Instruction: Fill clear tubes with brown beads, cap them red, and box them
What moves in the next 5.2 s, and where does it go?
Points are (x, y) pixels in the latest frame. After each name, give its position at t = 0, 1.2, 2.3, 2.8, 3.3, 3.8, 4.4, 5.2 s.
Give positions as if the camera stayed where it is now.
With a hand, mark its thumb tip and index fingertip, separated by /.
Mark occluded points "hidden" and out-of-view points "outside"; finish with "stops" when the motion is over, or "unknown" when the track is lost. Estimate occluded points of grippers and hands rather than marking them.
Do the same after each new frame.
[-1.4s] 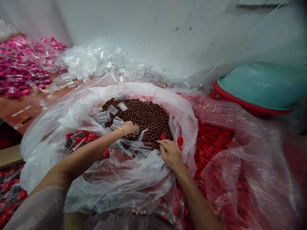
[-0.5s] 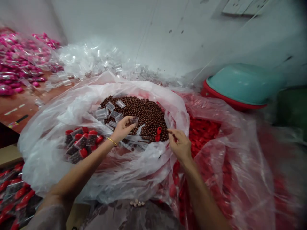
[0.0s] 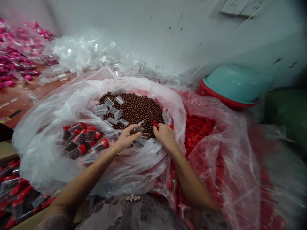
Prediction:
clear plastic tube: (138, 129) (143, 145) (110, 147) (92, 136) stops
red plastic cap: (155, 125) (146, 142) (115, 145) (100, 132) stops
clear plastic tube: (124, 122) (124, 122) (124, 122) (124, 123) (130, 119) (139, 106) (135, 120) (133, 124)
red plastic cap: hidden hidden (172, 129) (155, 128) (153, 129) (157, 127) (151, 114) (138, 114)
left hand: (142, 133)/(141, 128) (150, 150)/(148, 147) (116, 145)/(113, 147) (122, 124)/(125, 124) (134, 119)/(132, 121) (139, 110)/(139, 109) (140, 125)/(139, 121) (139, 128)/(138, 124)
right hand: (156, 126)/(158, 128) (148, 146)/(143, 139) (163, 126)/(163, 125) (155, 131)/(157, 128) (153, 132)/(154, 129) (156, 130)/(156, 125) (148, 117)/(149, 118) (134, 117)/(132, 116)

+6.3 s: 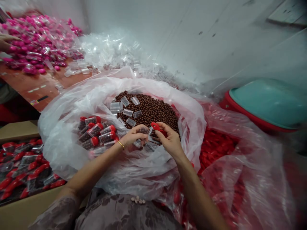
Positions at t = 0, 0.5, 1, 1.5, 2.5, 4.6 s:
clear plastic tube: (144, 131) (143, 133) (144, 136) (146, 140) (154, 149) hidden
red plastic cap: (155, 126) (151, 128) (152, 133) (150, 136) (159, 147) hidden
left hand: (148, 136)/(149, 132) (150, 138)/(147, 135) (152, 142)/(150, 136) (153, 146)/(150, 143) (156, 158)/(158, 156) (128, 114)/(129, 115)
right hand: (156, 131)/(155, 125) (153, 134)/(149, 126) (154, 137)/(151, 130) (154, 139)/(149, 131) (174, 140)/(159, 143) (199, 147)/(199, 144)

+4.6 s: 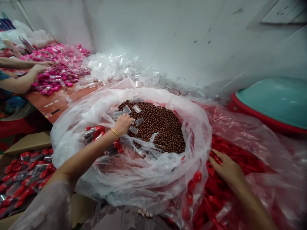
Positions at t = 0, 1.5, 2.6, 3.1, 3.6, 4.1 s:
clear plastic tube: (133, 130) (147, 129) (151, 135) (151, 140) (146, 141) (145, 145)
red plastic cap: hidden (170, 127) (163, 129) (156, 136) (154, 139) (151, 142)
left hand: (130, 122)/(131, 123) (151, 131)/(149, 133) (155, 141)/(153, 136) (157, 146)/(154, 143) (153, 145)/(151, 143) (153, 151)/(150, 146)
right hand: (208, 154)/(207, 151) (167, 129)/(167, 133) (167, 130)/(162, 133) (162, 141)/(157, 134) (159, 146)/(155, 136) (155, 150)/(151, 138)

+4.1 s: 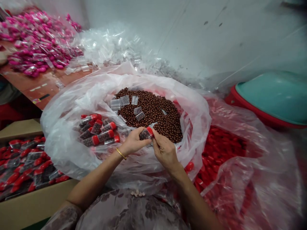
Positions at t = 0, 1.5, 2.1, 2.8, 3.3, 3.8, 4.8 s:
clear plastic tube: (144, 134) (141, 146) (142, 148) (129, 141) (119, 136) (93, 122) hidden
red plastic cap: (150, 132) (143, 145) (145, 147) (142, 153) (123, 132) (98, 117) hidden
clear plastic tube: (138, 111) (138, 111) (138, 111) (138, 111) (138, 111) (138, 111) (145, 109)
left hand: (152, 141)/(149, 135) (144, 152)/(147, 142) (146, 153)/(144, 152) (146, 155)/(142, 155) (128, 139)/(123, 130) (102, 122)/(97, 114) (149, 109)/(147, 111)
right hand: (154, 139)/(151, 128) (149, 151)/(142, 144) (153, 137)/(145, 141) (143, 141)/(143, 130) (206, 148)/(206, 149) unknown

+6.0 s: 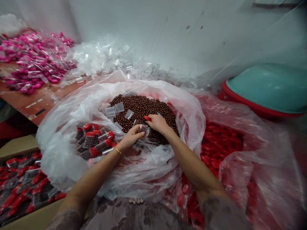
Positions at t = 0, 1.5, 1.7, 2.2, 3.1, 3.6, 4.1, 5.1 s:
clear plastic tube: (143, 129) (144, 133) (142, 134) (141, 134) (140, 136) (142, 140) (142, 139) (147, 155)
red plastic cap: (147, 118) (161, 134) (147, 130) (145, 130) (144, 134) (147, 138) (145, 137) (150, 148)
left hand: (146, 133)/(146, 128) (148, 139)/(148, 133) (147, 139)/(146, 136) (145, 138)/(145, 137) (145, 142)/(144, 139) (145, 146)/(144, 143) (144, 146)/(144, 144) (149, 157)/(151, 157)
right hand: (147, 121)/(148, 122) (164, 139)/(163, 137) (154, 136)/(150, 129) (150, 138)/(146, 132) (147, 138)/(142, 129) (150, 142)/(144, 132) (148, 143)/(143, 132) (152, 159)/(148, 140)

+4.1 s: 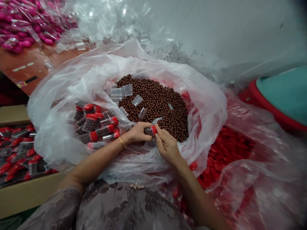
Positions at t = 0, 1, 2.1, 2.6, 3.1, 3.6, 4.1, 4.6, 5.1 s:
clear plastic tube: (149, 130) (154, 149) (94, 133) hidden hidden hidden hidden hidden hidden
red plastic cap: (154, 129) (160, 143) (99, 129) hidden hidden hidden hidden hidden hidden
clear plastic tube: (142, 113) (142, 113) (142, 113) (142, 113) (144, 109) (158, 101) (156, 121) (162, 134) (163, 132)
red plastic cap: hidden hidden hidden hidden hidden (191, 138) (183, 128) (174, 130) (172, 134)
left hand: (150, 138)/(150, 135) (157, 152)/(158, 152) (111, 138)/(111, 127) (134, 121)/(135, 118) (147, 112)/(142, 114) (159, 104)/(157, 104) (161, 127)/(158, 121) (169, 141)/(166, 137) (175, 138)/(166, 132)
right hand: (157, 136)/(153, 123) (160, 154)/(159, 134) (216, 160)/(211, 151) (212, 155)/(212, 153) unknown

